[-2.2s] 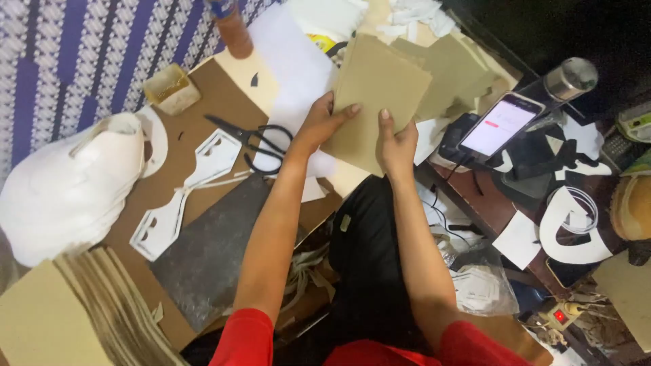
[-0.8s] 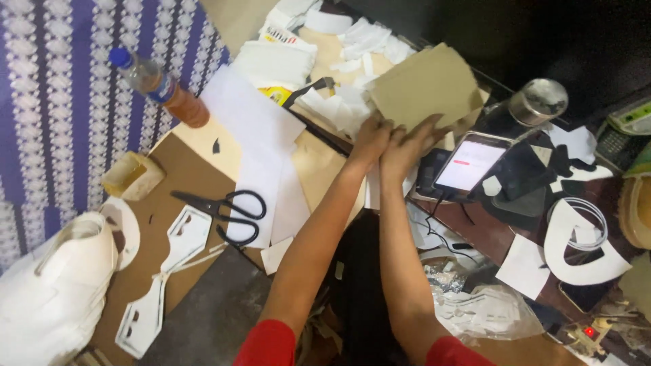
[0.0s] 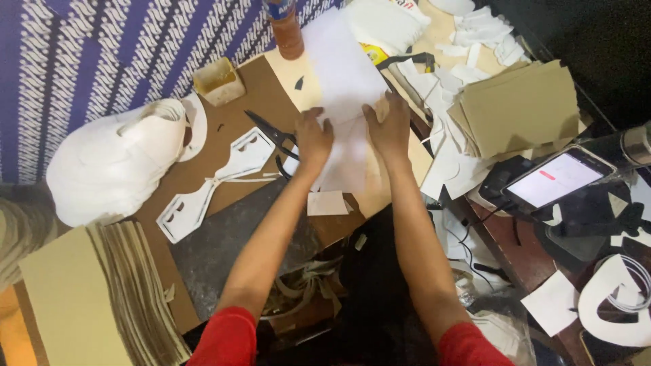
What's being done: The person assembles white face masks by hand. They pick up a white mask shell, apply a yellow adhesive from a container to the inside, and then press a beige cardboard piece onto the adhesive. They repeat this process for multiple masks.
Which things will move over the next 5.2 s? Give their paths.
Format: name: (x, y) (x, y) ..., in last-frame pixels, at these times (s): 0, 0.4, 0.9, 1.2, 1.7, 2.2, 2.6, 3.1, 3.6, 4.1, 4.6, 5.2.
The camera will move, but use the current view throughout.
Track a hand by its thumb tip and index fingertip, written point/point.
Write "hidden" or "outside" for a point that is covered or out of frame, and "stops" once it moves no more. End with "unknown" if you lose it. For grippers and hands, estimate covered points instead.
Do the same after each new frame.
bunch of white rectangular sheets: (341, 97) (335, 91) (360, 65) (359, 119) (379, 42) (365, 52) (331, 43) (332, 70) (346, 67) (341, 65) (330, 66) (309, 83)
small white paper piece: (328, 203) (328, 203) (328, 203) (328, 203) (328, 203) (328, 203) (328, 203) (328, 203) (328, 203) (328, 203) (328, 203) (307, 203)
left hand: (324, 122)/(322, 109) (341, 131)/(309, 119) (344, 133)/(319, 124) (341, 121)/(319, 109) (354, 63)/(341, 37) (376, 87)/(350, 63) (336, 85)/(321, 85) (331, 78)/(313, 85) (359, 85)/(324, 63) (352, 68)/(334, 83) (315, 125)/(315, 114) (237, 212)/(239, 203)
right hand: (364, 106)/(386, 93) (342, 94)/(367, 85) (383, 79)/(390, 74) (367, 141)/(377, 135) (373, 90)/(387, 65) (330, 112)/(359, 74) (334, 86)/(353, 64) (334, 83)/(340, 79) (343, 89)/(355, 73) (369, 93)/(379, 84) (359, 86)/(371, 78) (306, 222)/(304, 194)

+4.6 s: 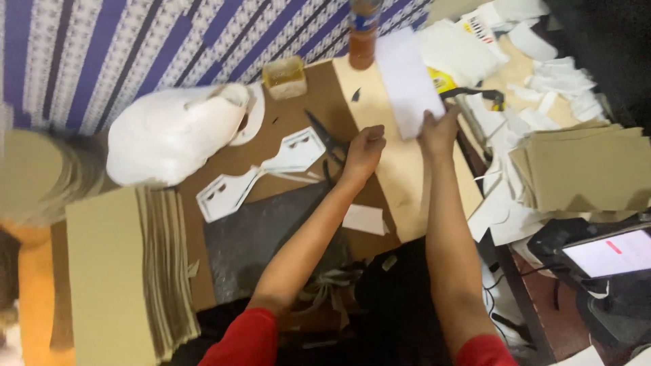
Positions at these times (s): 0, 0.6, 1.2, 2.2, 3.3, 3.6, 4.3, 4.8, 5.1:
small white paper piece: (364, 219) (361, 209) (329, 186) (300, 176) (303, 256) hidden hidden hidden hidden
tied white pattern templates: (260, 170) (260, 170) (258, 163) (240, 151) (252, 158) (253, 157) (262, 147) stops
stack of white mask shells: (175, 134) (175, 134) (175, 134) (175, 134) (175, 134) (175, 134) (171, 130) (180, 123) (181, 116)
left hand: (382, 138)/(383, 126) (286, 207)/(290, 199) (261, 164)/(252, 156) (252, 156)/(244, 145) (262, 158)/(258, 155) (265, 154)/(261, 151) (112, 141)/(164, 164) (165, 132)/(157, 179) (167, 123)/(157, 151)
right hand: (431, 108)/(445, 102) (352, 234)/(357, 206) (309, 184)/(321, 176) (292, 187)/(296, 175) (299, 247)/(294, 246) (275, 191)/(284, 195) (274, 143)/(284, 140) (273, 148)/(298, 136) (264, 148)/(295, 135)

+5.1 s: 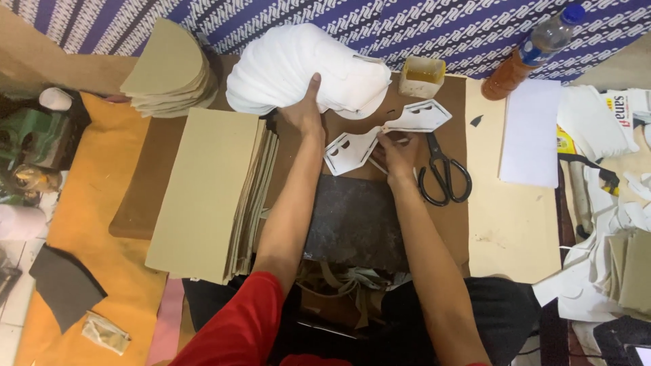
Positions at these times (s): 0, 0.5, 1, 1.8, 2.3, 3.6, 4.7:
tied white pattern templates: (384, 130) (388, 123) (359, 92) (360, 80) (365, 105) (338, 79) (338, 79)
stack of white mask shells: (307, 71) (315, 63) (314, 31) (313, 39) (335, 59) (403, 110) (358, 85)
container of yellow adhesive: (422, 77) (422, 77) (422, 77) (422, 77) (422, 77) (513, 161) (524, 128)
left hand: (316, 73)/(284, 93) (312, 59)/(302, 78) (283, 48)/(296, 56) (274, 58)/(287, 67) (294, 78)/(305, 86) (349, 117)/(368, 117) (312, 116)/(331, 111)
right hand: (377, 131)/(404, 131) (380, 129)/(416, 122) (337, 96)/(356, 93) (343, 86)/(343, 90) (359, 119)/(362, 103) (489, 171)/(533, 170) (450, 156)/(472, 149)

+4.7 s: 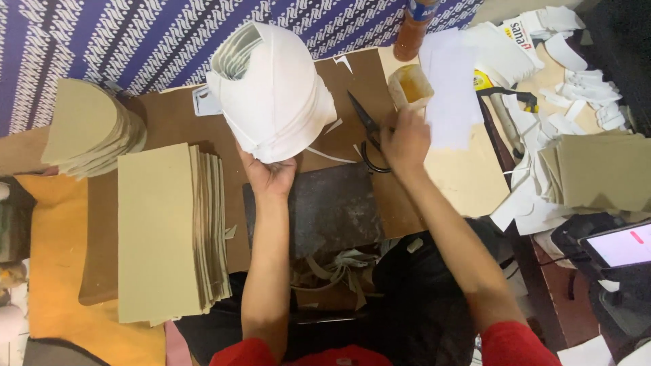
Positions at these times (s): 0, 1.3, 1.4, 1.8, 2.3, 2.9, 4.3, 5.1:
stack of white mask shells: (271, 91) (352, 107) (364, 114) (359, 83) (339, 90) (338, 89) (350, 87) (326, 93)
black scissors: (372, 132) (456, 172) stops
left hand: (238, 134)/(256, 123) (297, 149)/(320, 148) (296, 147)/(321, 147) (280, 102)/(304, 104) (303, 65)/(315, 76) (360, 135)/(333, 100) (306, 114)/(290, 112) (173, 183)/(174, 171)
right hand: (385, 129)/(401, 116) (355, 180)/(428, 84) (375, 197)/(411, 104) (358, 140)/(411, 73) (356, 93)/(382, 77) (361, 92)/(398, 68) (358, 108)/(390, 92) (272, 158)/(274, 159)

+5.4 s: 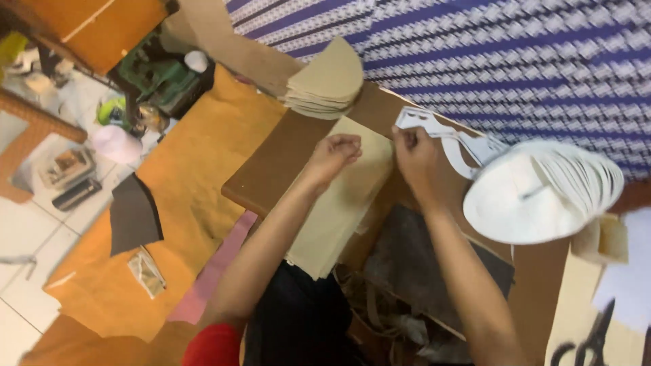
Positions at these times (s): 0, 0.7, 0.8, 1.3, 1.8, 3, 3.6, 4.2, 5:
black scissors: (592, 341) (592, 341) (592, 341) (592, 341) (592, 341) (598, 350) outside outside outside
stack of beige and white semicircular pieces: (325, 79) (332, 82) (334, 78) (434, 105) (559, 307) (592, 305) (613, 316) (583, 302) outside
left hand: (359, 145)/(359, 140) (332, 59)/(317, 91) (338, 57)/(319, 87) (427, 91)/(443, 84) (543, 287)/(524, 266) (618, 301)/(547, 280) (627, 323)/(537, 299) (587, 297)/(527, 241) (594, 295)/(601, 312)
right hand: (393, 130)/(404, 137) (345, 75)/(357, 86) (345, 76)/(355, 84) (536, 133)/(471, 112) outside/(635, 320) (569, 350)/(604, 365) outside (625, 324)/(575, 319) outside

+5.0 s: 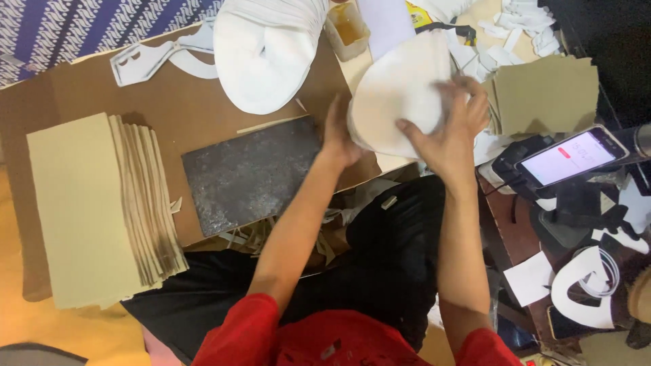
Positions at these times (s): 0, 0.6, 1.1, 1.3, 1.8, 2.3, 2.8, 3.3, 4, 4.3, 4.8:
container of yellow adhesive: (347, 30) (347, 30) (347, 30) (345, 27) (308, 101) (295, 151) (296, 150) (297, 142) (340, 150) (346, 151) (348, 158)
stack of beige and white semicircular pieces: (402, 97) (386, 108) stops
left hand: (341, 91)/(370, 94) (352, 102)/(352, 106) (336, 138)/(325, 122) (307, 165)/(311, 156) (273, 151)/(269, 119) (279, 153)/(270, 128) (278, 153)/(274, 130) (271, 134)/(281, 130) (352, 178)/(324, 131) (355, 177)/(331, 133) (327, 132)/(326, 114)
right hand: (395, 125)/(435, 88) (390, 112)/(432, 86) (350, 54)/(388, 17) (340, 42)/(373, 2) (298, 127)/(347, 85) (291, 177)/(289, 145) (301, 178)/(296, 150) (297, 175)/(311, 156) (341, 181)/(352, 163) (352, 181)/(363, 161) (353, 187)/(363, 183)

